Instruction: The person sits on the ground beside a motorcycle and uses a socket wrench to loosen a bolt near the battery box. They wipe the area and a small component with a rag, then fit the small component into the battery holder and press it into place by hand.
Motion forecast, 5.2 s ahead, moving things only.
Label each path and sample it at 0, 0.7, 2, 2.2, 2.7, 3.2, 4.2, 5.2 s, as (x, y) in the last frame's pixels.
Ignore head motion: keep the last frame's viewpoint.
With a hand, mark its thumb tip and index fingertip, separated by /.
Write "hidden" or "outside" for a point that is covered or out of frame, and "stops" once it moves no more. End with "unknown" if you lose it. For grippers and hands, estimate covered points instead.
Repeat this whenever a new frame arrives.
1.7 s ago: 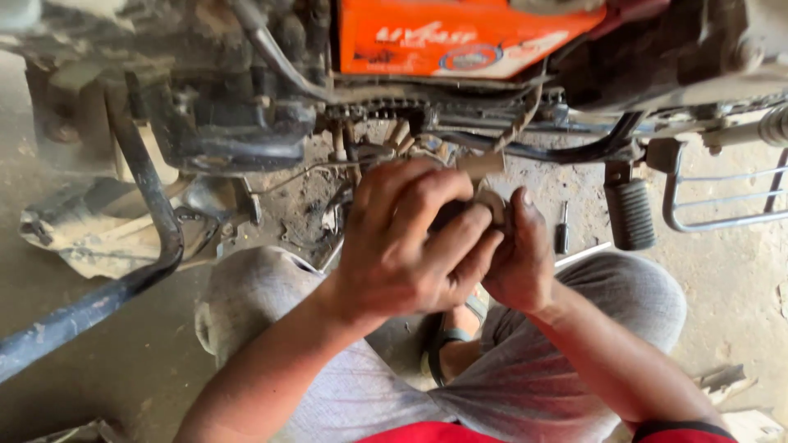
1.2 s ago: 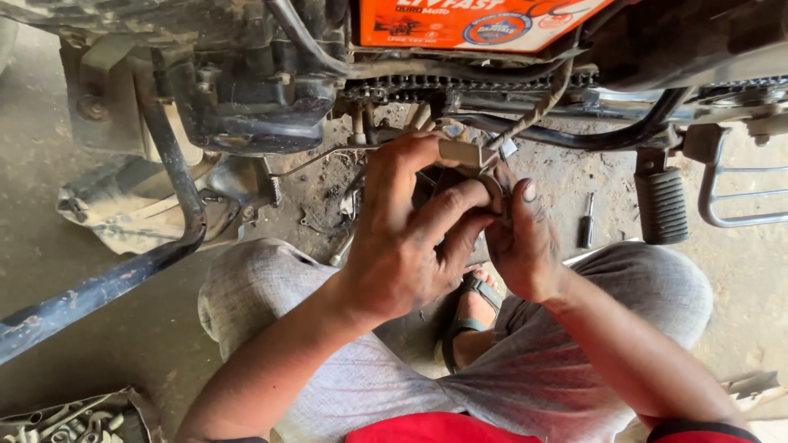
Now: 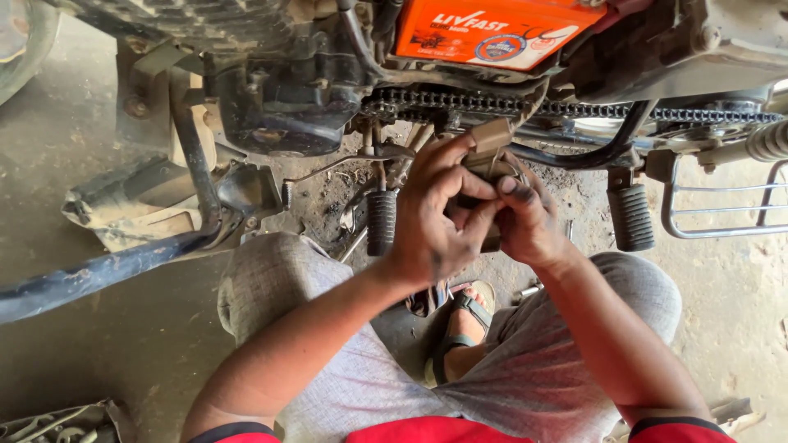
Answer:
small plastic fuse holder on a wire: (495, 175) (496, 180) (519, 206) (511, 211) (478, 198) hidden hidden (478, 145)
bent metal bracket: (489, 137) (406, 77) (462, 170) (462, 247) (442, 240) (441, 206) (440, 146) (420, 114)
dirty brown checked rag: (428, 295) (428, 295) (428, 295) (428, 295) (451, 277) hidden (731, 374) (507, 232)
left hand: (494, 196)/(478, 191) (434, 85)/(440, 88) (503, 174)/(516, 184) (503, 172)/(508, 201) (483, 150)/(498, 188) (511, 175)/(506, 182) (481, 148)/(485, 136) (477, 102)/(485, 130)
right hand: (508, 184)/(473, 160) (515, 173)/(490, 172) (548, 167)/(495, 184) (446, 235)/(455, 211) (460, 219)/(483, 173) (531, 170)/(522, 185) (500, 145)/(510, 167) (479, 211)/(483, 218)

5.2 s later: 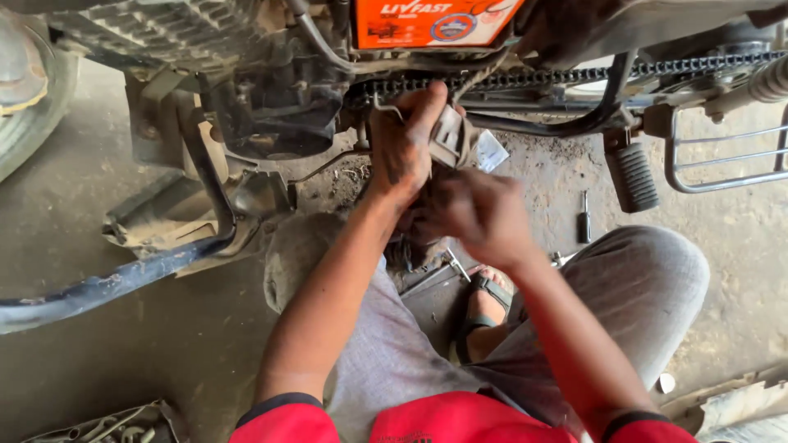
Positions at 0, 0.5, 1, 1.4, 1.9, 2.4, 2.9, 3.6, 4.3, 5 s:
small plastic fuse holder on a wire: (448, 133) hidden hidden hidden (453, 146) (440, 144) (452, 152) (442, 143) (433, 134) hidden
bent metal bracket: (388, 111) (418, 128) (412, 128) (408, 128) (401, 128) (393, 136) (402, 135) (430, 187) (422, 151) hidden
dirty brown checked rag: (425, 221) hidden (512, 221) (502, 285) (570, 169) (447, 221) (477, 211) (526, 234) (431, 226) (435, 228)
left hand: (439, 91)/(454, 118) (460, 113)/(462, 136) (460, 130)/(460, 152) (472, 119)/(473, 140) (434, 115)/(458, 130) (431, 127)/(436, 119) (445, 134)/(449, 153) (434, 102)/(454, 140) (407, 91)/(442, 142) (446, 113)/(462, 143)
right hand: (457, 197)/(463, 204) (488, 94)/(491, 123) (466, 157)/(465, 165) (483, 139)/(479, 153) (667, 132)/(608, 114) (471, 189)/(460, 164) (479, 212)/(475, 180) (530, 260)/(551, 212) (456, 212)/(441, 193) (450, 220)/(438, 180)

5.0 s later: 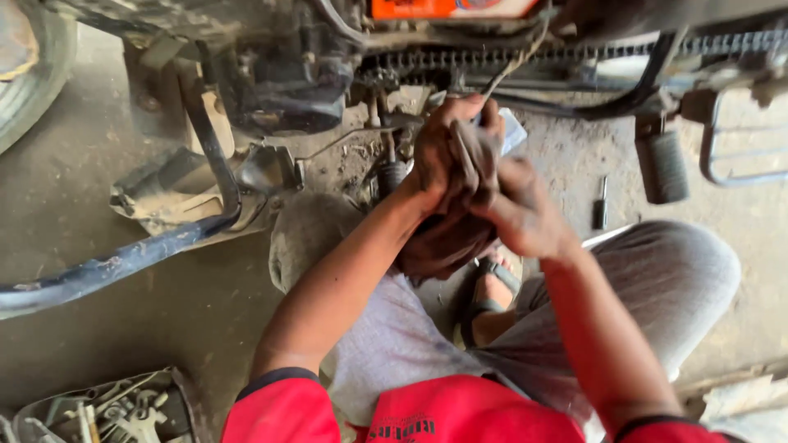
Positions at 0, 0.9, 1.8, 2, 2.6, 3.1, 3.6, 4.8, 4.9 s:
small plastic fuse holder on a wire: hidden (464, 137) (499, 144) (507, 146) (517, 119) (515, 124) (513, 129) (535, 117) (538, 114)
bent metal bracket: hidden hidden hidden hidden (461, 150) (427, 131) hidden hidden hidden
dirty brown checked rag: (456, 215) (459, 225) (483, 209) (525, 205) (477, 219) (478, 203) (482, 252) stops
left hand: (467, 94)/(482, 127) (472, 103)/(478, 148) (499, 101)/(493, 139) (515, 104)/(478, 149) (510, 117)/(505, 133) (486, 104)/(482, 125) (498, 143)/(503, 159) (510, 118)/(525, 97) (513, 119)/(521, 92)
right hand: (467, 207)/(455, 165) (480, 216)/(465, 209) (505, 221)/(495, 190) (528, 207)/(522, 200) (497, 169)/(514, 148) (507, 186)/(510, 154) (520, 165)/(544, 117) (539, 160)/(576, 105) (529, 158)/(578, 105)

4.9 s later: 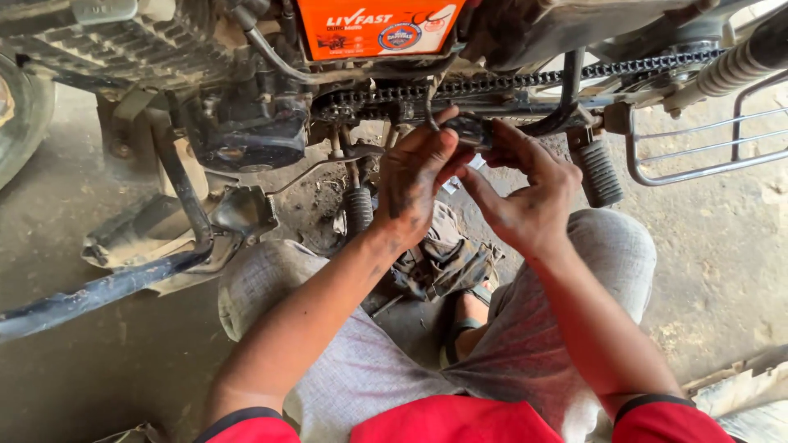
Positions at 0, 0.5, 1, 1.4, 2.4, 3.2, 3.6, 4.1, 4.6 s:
small plastic fuse holder on a wire: (468, 130) (477, 137) (461, 144) (481, 161) (482, 146) (467, 131) (460, 135) (440, 155) (463, 175)
left hand: (446, 136)/(453, 113) (455, 146)/(461, 121) (433, 142)/(450, 127) (427, 138)/(467, 151) (481, 130)/(477, 136) (470, 134)/(454, 129) (449, 122)/(454, 121) (421, 94)/(422, 141) (455, 124)/(466, 144)
right hand: (465, 169)/(499, 120) (482, 154)/(508, 129) (502, 156)/(508, 135) (556, 143)/(519, 163) (546, 154)/(514, 179) (486, 128)/(488, 105) (482, 139)/(489, 129) (448, 164)/(460, 161) (527, 184)/(509, 194)

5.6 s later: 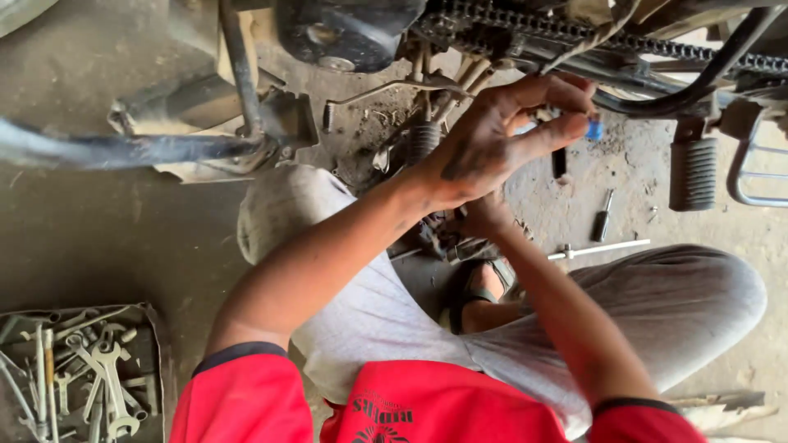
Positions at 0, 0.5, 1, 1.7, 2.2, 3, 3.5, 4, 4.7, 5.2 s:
small plastic fuse holder on a wire: (548, 123) (538, 129) (526, 102) (511, 65) (511, 65) hidden hidden hidden hidden hidden
dirty brown checked rag: (446, 231) (480, 218) (512, 221) stops
small blue blade fuse: (593, 128) (575, 131) (547, 122) (475, 112) (549, 128) outside outside outside outside outside
thin dark metal scraping tool: hidden hidden hidden hidden (631, 178) outside outside outside outside outside
left hand: (582, 135)/(587, 130) (564, 134)/(568, 131) (533, 122)/(543, 120) (481, 127)/(489, 111) (547, 142)/(541, 115) outside outside outside outside outside
right hand: (456, 213)/(464, 178) (531, 210)/(529, 204) (463, 241)/(456, 236) (434, 255)/(426, 243) (572, 179)/(558, 170) outside outside outside outside outside

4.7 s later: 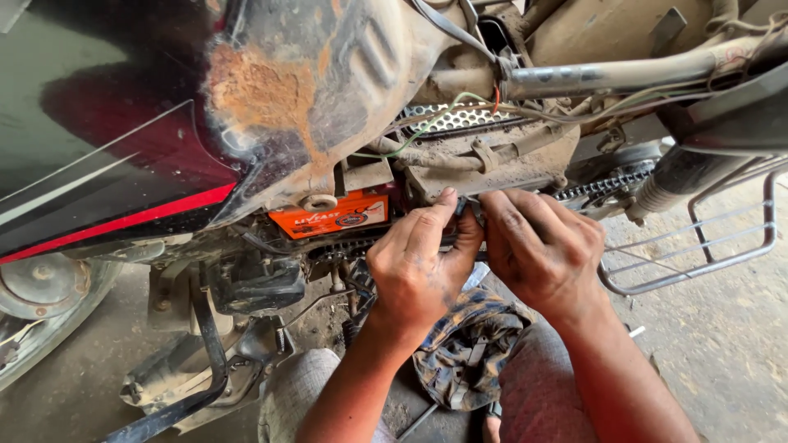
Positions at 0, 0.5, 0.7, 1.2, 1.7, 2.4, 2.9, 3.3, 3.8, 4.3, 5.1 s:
small blue blade fuse: (461, 207) (460, 202) (460, 203) (458, 202) (459, 201) (458, 201) (461, 203) (467, 203) (477, 201) stops
thin dark metal scraping tool: (474, 204) (473, 200) (472, 199) (471, 198) (471, 198) (471, 195) (480, 206) (483, 201) (484, 201) stops
left hand: (467, 205)/(451, 190) (467, 205)/(450, 190) (466, 205)/(451, 191) (466, 204)/(450, 189) (465, 205)/(452, 188) (462, 206)/(450, 186) (463, 207)/(454, 185) (470, 211)/(459, 191) (474, 215)/(466, 192) stops
right hand: (493, 209)/(486, 193) (493, 212)/(485, 192) (494, 209)/(487, 191) (494, 211)/(486, 191) (497, 213)/(487, 191) (495, 209)/(488, 189) (503, 207)/(502, 198) (501, 202)/(503, 197) (498, 202)/(499, 195) (495, 203)/(498, 193) (503, 196)/(503, 190)

